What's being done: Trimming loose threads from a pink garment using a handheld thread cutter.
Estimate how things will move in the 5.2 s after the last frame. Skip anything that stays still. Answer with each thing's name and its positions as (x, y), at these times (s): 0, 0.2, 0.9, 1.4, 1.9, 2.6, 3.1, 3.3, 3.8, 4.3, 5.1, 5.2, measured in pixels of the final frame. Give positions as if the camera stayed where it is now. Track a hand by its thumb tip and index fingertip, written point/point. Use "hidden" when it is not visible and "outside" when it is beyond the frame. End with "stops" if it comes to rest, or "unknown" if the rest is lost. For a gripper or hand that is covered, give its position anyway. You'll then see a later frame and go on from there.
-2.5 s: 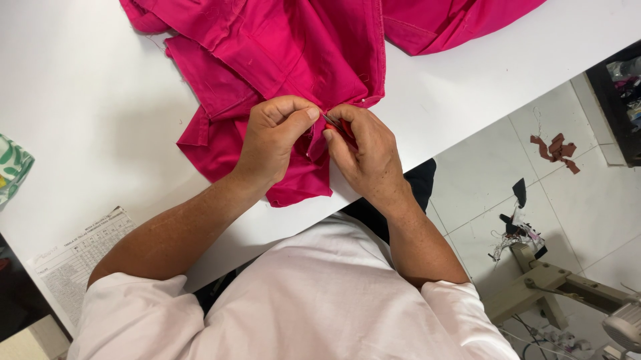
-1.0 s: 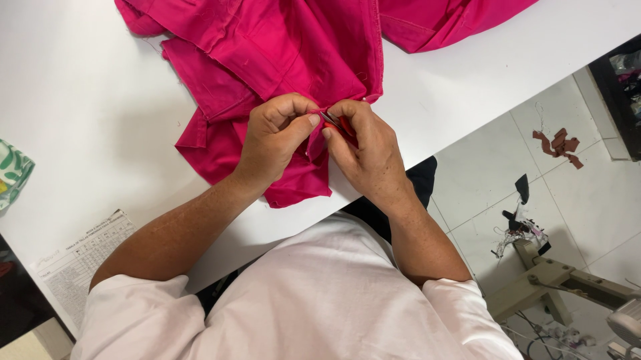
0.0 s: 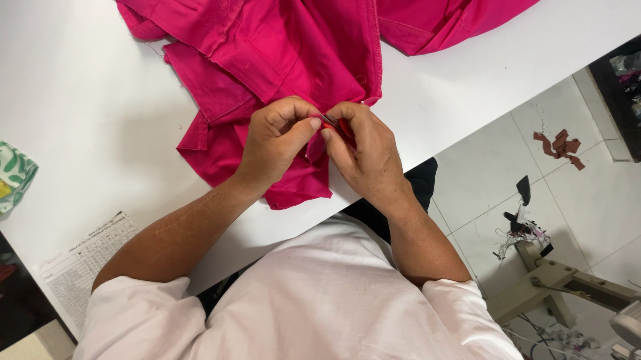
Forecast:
red thread cutter: (340, 128) (343, 127) (373, 125) (352, 129) (345, 142) (340, 138) stops
right hand: (326, 129)/(329, 117) (327, 128)/(331, 114) (361, 121)/(358, 108) (348, 116)/(345, 103) (332, 143)/(333, 132) (327, 140)/(330, 125) (328, 140)/(330, 125) (329, 140)/(328, 125) (325, 141)/(326, 126) stops

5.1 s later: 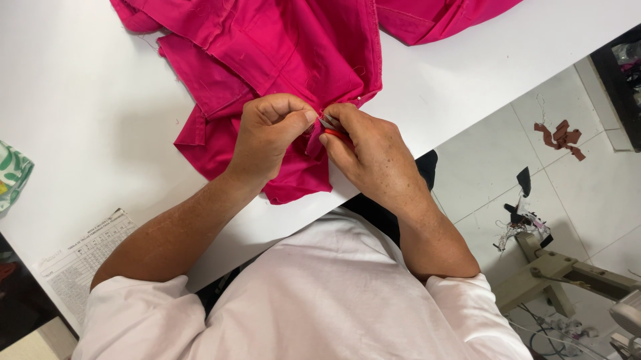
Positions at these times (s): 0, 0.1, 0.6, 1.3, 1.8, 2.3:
red thread cutter: (339, 132) (339, 132) (338, 132) (347, 121) (383, 104) (358, 101)
left hand: (315, 114)/(318, 119) (316, 114)/(319, 119) (316, 113)/(319, 118) (326, 132)/(328, 101) (317, 115)/(321, 118) (317, 110)/(323, 112)
right hand: (325, 135)/(325, 119) (325, 136)/(325, 120) (326, 136)/(325, 120) (331, 126)/(331, 106) (362, 106)/(365, 77) (342, 104)/(340, 73)

